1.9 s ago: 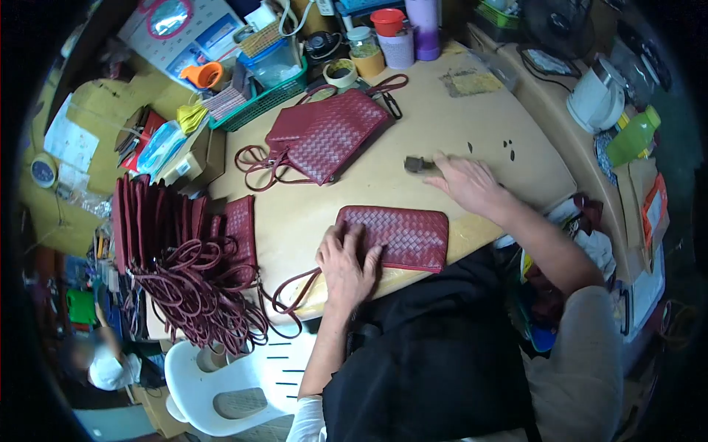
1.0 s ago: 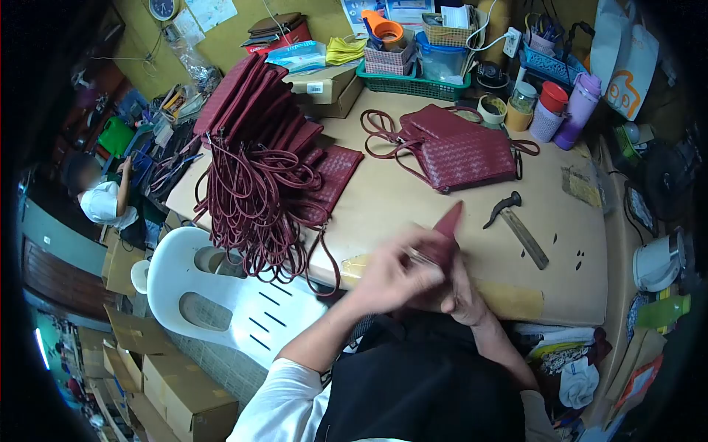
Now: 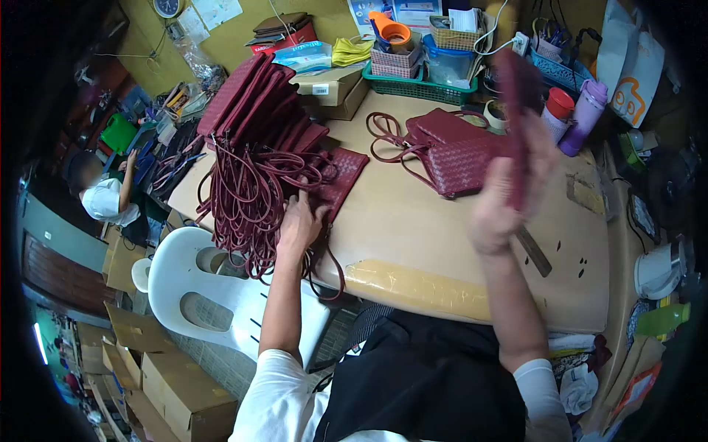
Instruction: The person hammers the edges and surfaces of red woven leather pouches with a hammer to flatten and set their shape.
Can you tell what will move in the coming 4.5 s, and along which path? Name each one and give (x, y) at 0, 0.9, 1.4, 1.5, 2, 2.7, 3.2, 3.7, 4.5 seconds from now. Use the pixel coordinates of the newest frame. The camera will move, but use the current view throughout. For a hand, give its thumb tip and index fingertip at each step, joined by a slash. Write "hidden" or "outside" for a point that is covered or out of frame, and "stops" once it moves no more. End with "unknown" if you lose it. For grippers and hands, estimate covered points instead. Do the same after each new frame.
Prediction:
wooden-handled hammer: (529, 243) (529, 243) (529, 243) (529, 243) (529, 243) (529, 243) (529, 243) (529, 243) (517, 227)
red woven leather pouch: (518, 127) (335, 173) (340, 184) (340, 189) (335, 197) stops
red woven leather pouch: (467, 164) (467, 164) (467, 164) (467, 164) (480, 150) (453, 273) (459, 276) (482, 284) (477, 272)
left hand: (322, 206)/(302, 179) (324, 239)/(307, 224) (368, 234)/(366, 201) (365, 216)/(344, 209) (462, 173)/(458, 127) (414, 250)/(406, 236) (417, 244)/(413, 253) (402, 282)/(392, 278) (458, 299)/(463, 271)
right hand: (496, 155)/(510, 116) (358, 206)/(340, 191) (506, 225)/(517, 201) (521, 246)/(528, 226) (521, 244)/(529, 230) (484, 260)/(491, 255) (508, 251)/(506, 258) (530, 266)/(536, 263) (513, 229)/(528, 212)

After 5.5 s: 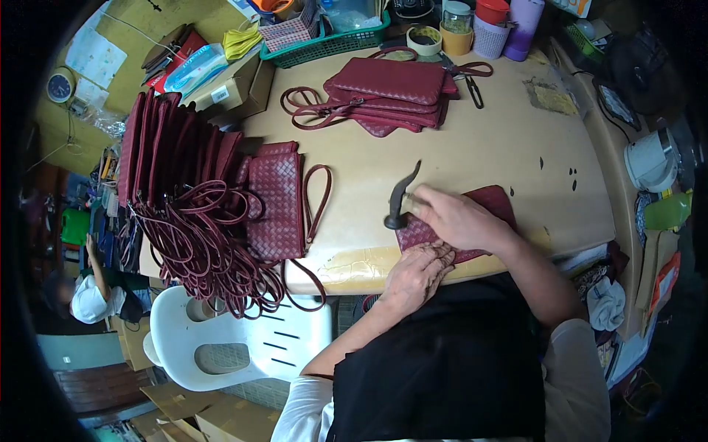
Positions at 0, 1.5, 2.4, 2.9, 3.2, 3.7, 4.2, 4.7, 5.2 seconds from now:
wooden-handled hammer: (412, 204) (524, 185) (441, 177) (425, 167) (490, 138) stops
red woven leather pouch: (456, 227) (464, 227) (452, 231) (452, 233) (450, 234) (448, 245) (423, 208) (431, 230) (277, 203)
left hand: (447, 269)/(450, 256) (445, 267)/(450, 255) (448, 268)/(450, 258) (446, 271)/(445, 253) (412, 222)/(403, 209) (392, 226)/(383, 226) (409, 247)/(416, 224) (332, 263)/(396, 220) (284, 241)/(228, 225)
right hand: (419, 207)/(418, 197) (528, 193)/(533, 183) (437, 191)/(449, 188) (425, 180)/(423, 162) (434, 190)/(436, 174) (459, 208)/(472, 211) (427, 260)/(437, 203) (433, 256)/(420, 249) (436, 221)/(424, 210)

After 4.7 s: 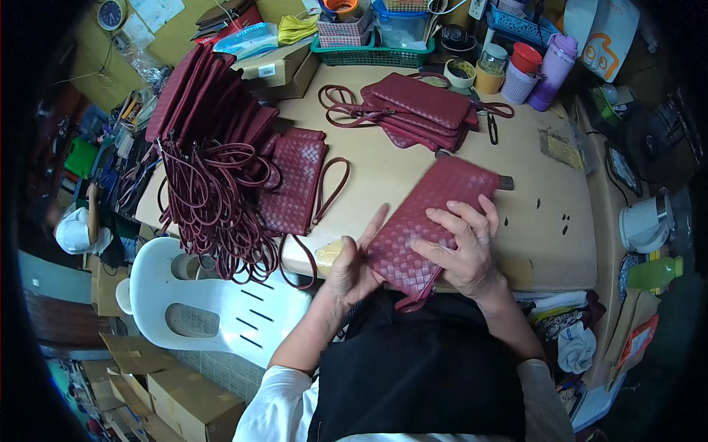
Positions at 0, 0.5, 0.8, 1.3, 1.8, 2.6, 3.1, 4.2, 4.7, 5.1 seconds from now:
red woven leather pouch: (433, 227) (299, 177) (296, 179) (290, 176) stops
red woven leather pouch: (420, 99) (420, 99) (420, 99) (420, 99) (447, 98) (447, 231) (424, 249) (425, 254) (434, 240) (434, 239)
left hand: (342, 234)/(402, 216) (297, 212)/(249, 184) (335, 219)/(326, 197) (391, 128)/(398, 108) (437, 116)/(450, 100) (388, 247)/(387, 235) (382, 223)/(371, 205) (375, 218)/(382, 217) (443, 253)/(440, 215) (454, 270)/(466, 240)
right hand: (428, 252)/(419, 243) (436, 226)/(428, 213) (467, 206)/(465, 194) (474, 195)/(475, 192) (498, 184)/(506, 176) (531, 242)/(522, 247) (468, 240)/(473, 228) (473, 232)/(479, 236) (439, 263)/(460, 221) (498, 192)/(510, 183)

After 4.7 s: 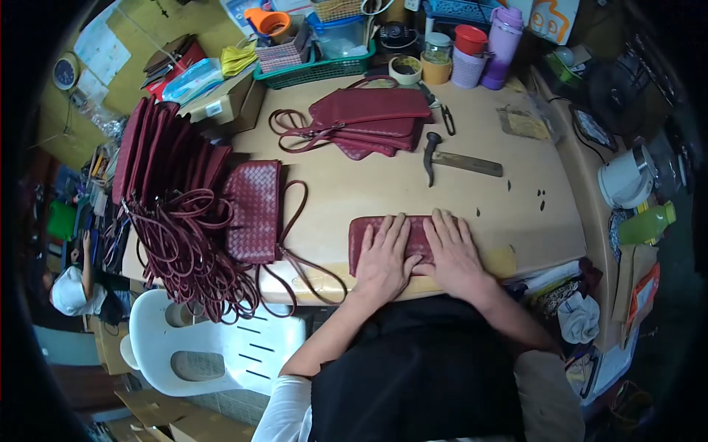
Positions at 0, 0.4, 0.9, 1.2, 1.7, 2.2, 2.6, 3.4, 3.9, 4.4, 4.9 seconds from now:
wooden-handled hammer: (459, 161) (459, 161) (477, 204) (480, 213) (478, 222) (458, 209) (411, 184) (348, 190) (384, 186) (452, 188) (495, 206)
left hand: (417, 258)/(406, 221) (431, 273)/(437, 241) (434, 276)/(436, 244) unknown
right hand: (416, 268)/(428, 222) (461, 186)/(472, 173) (480, 212)/(478, 209) (485, 222)/(494, 213) (485, 224)/(494, 217) (464, 210)/(474, 199) (416, 197)/(427, 185) (356, 203)/(368, 188) (390, 206)/(402, 193) (454, 202)/(466, 193) (490, 226)/(501, 221)

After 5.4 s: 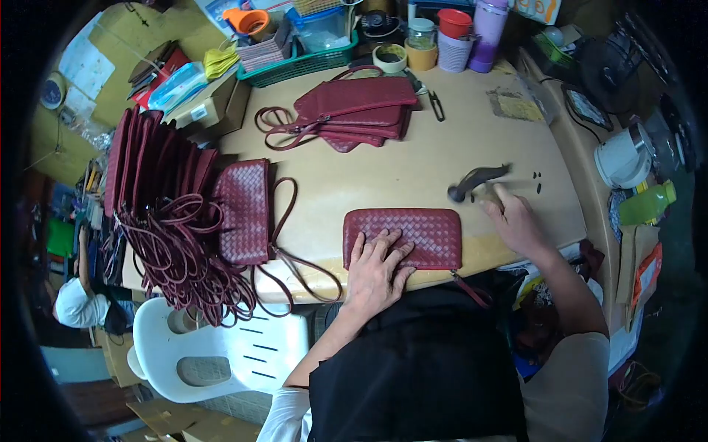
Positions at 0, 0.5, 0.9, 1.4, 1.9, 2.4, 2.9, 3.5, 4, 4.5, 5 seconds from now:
wooden-handled hammer: (483, 191) (379, 176) (364, 199) (479, 206) (478, 170) stops
red woven leather pouch: (402, 239) (399, 240) (398, 242) (402, 239) (403, 240) (400, 248) (360, 209) (241, 206) stops
red woven leather pouch: (367, 95) (367, 95) (367, 95) (367, 95) (367, 95) (367, 95) (367, 95) (367, 95) (362, 92) (404, 229) (406, 237)
left hand: (411, 268)/(408, 244) (412, 267)/(409, 244) (412, 268)/(408, 244) (410, 266)/(407, 243) (360, 212)/(352, 208) (346, 216)/(337, 210) (357, 259)/(357, 245) (303, 250)/(284, 226) (345, 107)/(341, 99) (370, 264)/(356, 239) (353, 230)/(352, 213)
right hand: (482, 201)/(492, 187) (379, 192)/(395, 182) (364, 206)/(378, 195) (478, 213)/(486, 204) (410, 213)/(414, 185) (427, 275)/(414, 242) (379, 273)/(377, 214) (473, 194)/(466, 173) (473, 192)/(470, 170) (451, 214)/(461, 189) (455, 210)/(450, 201)

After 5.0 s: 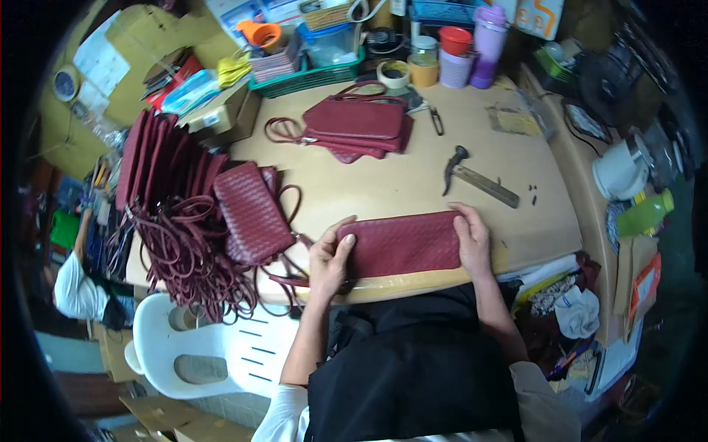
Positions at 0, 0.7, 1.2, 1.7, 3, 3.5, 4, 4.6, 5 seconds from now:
wooden-handled hammer: (478, 181) (470, 177) (471, 189) (458, 196) (403, 201) (350, 204) (421, 180) (464, 205) (484, 182)
left hand: (352, 235)/(352, 220) (409, 271)/(411, 238) (435, 266)/(441, 239) unknown
right hand: (450, 219)/(446, 211) (468, 183)/(477, 175) (467, 198)/(470, 193) (452, 202)/(463, 194) (401, 211)/(411, 195) (348, 205)/(358, 193) (415, 193)/(427, 188) (461, 202)/(471, 200) (437, 185)/(442, 169)

